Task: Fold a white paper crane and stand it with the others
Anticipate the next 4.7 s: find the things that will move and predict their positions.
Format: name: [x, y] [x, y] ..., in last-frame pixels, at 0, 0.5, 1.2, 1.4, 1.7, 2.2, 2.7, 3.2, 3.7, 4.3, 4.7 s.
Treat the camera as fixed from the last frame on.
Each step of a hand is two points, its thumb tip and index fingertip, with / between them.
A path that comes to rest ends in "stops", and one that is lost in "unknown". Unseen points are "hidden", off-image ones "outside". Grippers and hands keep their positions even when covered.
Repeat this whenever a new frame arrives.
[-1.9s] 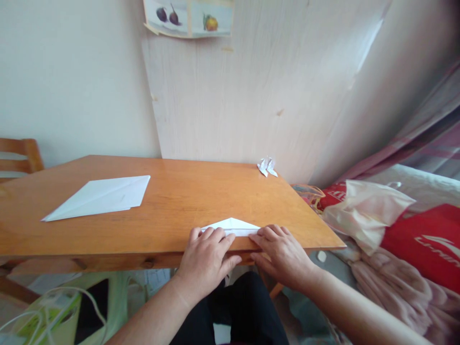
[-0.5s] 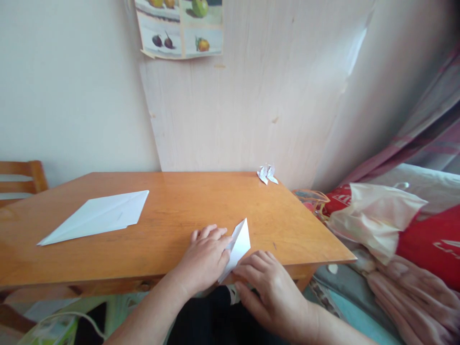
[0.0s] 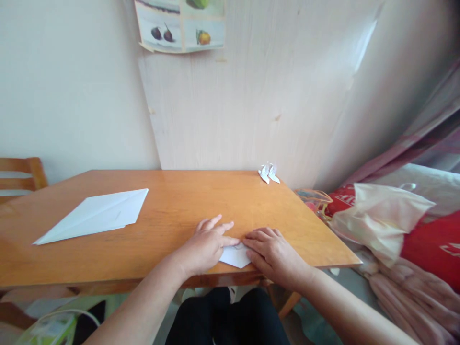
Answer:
left hand: [220, 244]/[240, 243] [229, 260]/[242, 258] [232, 258]/[234, 262] [231, 261]/[233, 263] [229, 262]/[232, 265] [231, 255]/[232, 258] [230, 251]/[232, 254] [229, 250]/[230, 257] [231, 250]/[228, 260] [230, 253]/[231, 257] [232, 254]/[242, 249]
right hand: [250, 253]/[241, 246] [251, 255]/[243, 245] [249, 262]/[249, 263] [249, 262]/[250, 266] [249, 261]/[250, 266] [248, 252]/[253, 261] [250, 249]/[254, 256] [249, 251]/[255, 255] stops

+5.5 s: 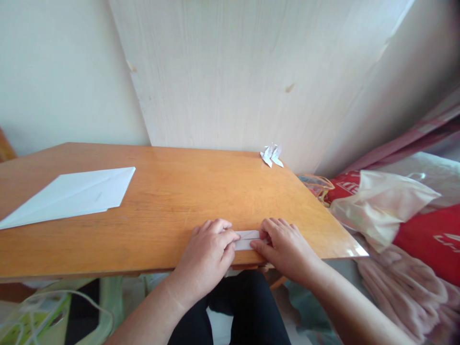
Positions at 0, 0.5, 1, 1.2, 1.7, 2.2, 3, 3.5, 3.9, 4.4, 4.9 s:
partly folded white paper crane: [246, 240] [245, 240] [236, 240] [234, 240] [233, 240] [232, 238] [229, 240] [229, 240] [240, 239] [245, 239] [249, 240]
left hand: [231, 243]/[241, 241] [233, 242]/[240, 243] [231, 241]/[234, 239] [229, 239]/[231, 239] [226, 239]/[225, 248] [231, 242]/[222, 243] [215, 243]/[216, 245] [220, 245]/[225, 232] [250, 268]/[240, 231] [250, 271]/[240, 232] [244, 263]/[241, 233]
right hand: [257, 242]/[264, 241] [256, 246]/[249, 233] [240, 271]/[234, 238] [234, 278]/[233, 239] [232, 283]/[234, 240] [234, 283]/[234, 240] [237, 281]/[235, 239] [238, 280]/[234, 240] [241, 277]/[232, 237] [252, 277]/[250, 238] [271, 278]/[272, 240]

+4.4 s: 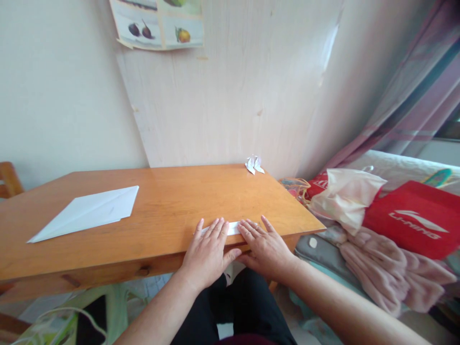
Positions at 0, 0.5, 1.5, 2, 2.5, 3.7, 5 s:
partly folded white paper crane: [234, 228] [237, 229] [225, 265] [229, 288] [231, 279] [238, 286] [263, 235]
left hand: [239, 250]/[230, 224] [234, 246]/[230, 225] [231, 263]/[239, 253] [241, 293]/[247, 274] [242, 289]/[247, 281] [250, 296]/[250, 299] [247, 306]/[251, 312]
right hand: [241, 257]/[237, 228] [256, 255]/[255, 227] [234, 256]/[234, 265] [234, 278]/[232, 290] [254, 235]/[244, 237] [276, 215]/[253, 222] [258, 225]/[249, 229]

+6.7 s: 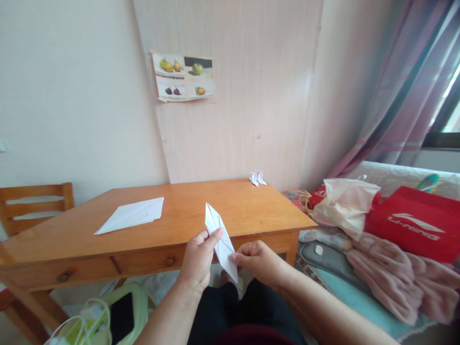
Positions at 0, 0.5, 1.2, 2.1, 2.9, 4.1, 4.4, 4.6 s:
partly folded white paper crane: [223, 246] [215, 242] [229, 261] [227, 250] [227, 254] [225, 258] stops
left hand: [224, 229]/[224, 228] [218, 228]/[220, 227] [218, 227]/[221, 231] [223, 235]/[221, 245] [225, 238]/[225, 241] [227, 241]/[231, 244] stops
right hand: [228, 258]/[237, 271] [236, 241]/[234, 256] [227, 266]/[229, 276] [239, 235]/[235, 248] [236, 250]/[237, 244] [233, 252]/[235, 251] [235, 256]/[236, 247] [237, 255]/[234, 243]

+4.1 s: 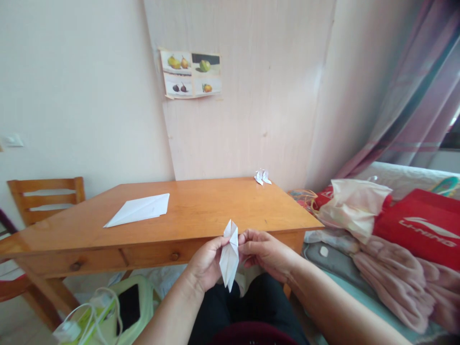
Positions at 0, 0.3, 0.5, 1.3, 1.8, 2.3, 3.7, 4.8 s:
partly folded white paper crane: [230, 255] [230, 255] [232, 255] [234, 255] [233, 250] [234, 253] [237, 237] [234, 237]
right hand: [238, 250]/[241, 248] [241, 253]/[241, 245] [242, 253]/[239, 240] [237, 255]/[238, 249] [238, 250]/[238, 248] [243, 250]/[237, 240] [240, 234]/[244, 241] [241, 239]/[239, 249]

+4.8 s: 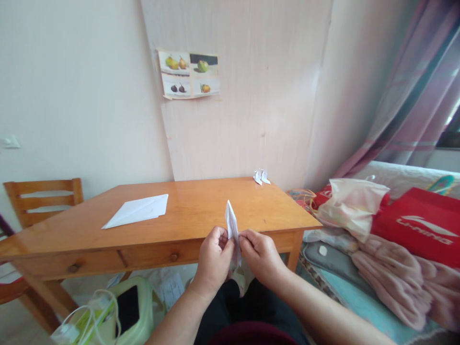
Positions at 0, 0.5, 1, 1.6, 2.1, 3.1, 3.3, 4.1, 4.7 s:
partly folded white paper crane: [233, 238] [233, 233] [232, 233] [227, 235] [233, 241] [232, 237] [235, 244] stops
left hand: [235, 240]/[232, 242] [235, 237]/[234, 237] [233, 236]/[235, 234] [228, 241]/[230, 237] [230, 246]/[235, 234] [237, 241]/[237, 232] [236, 240]/[237, 235] [236, 238]/[237, 242] [237, 239]/[238, 242]
right hand: [240, 239]/[237, 249] [237, 241]/[234, 243] [237, 241]/[232, 241] [238, 242]/[233, 244] [237, 241]/[240, 242] [236, 242]/[240, 245] [238, 237]/[243, 246] stops

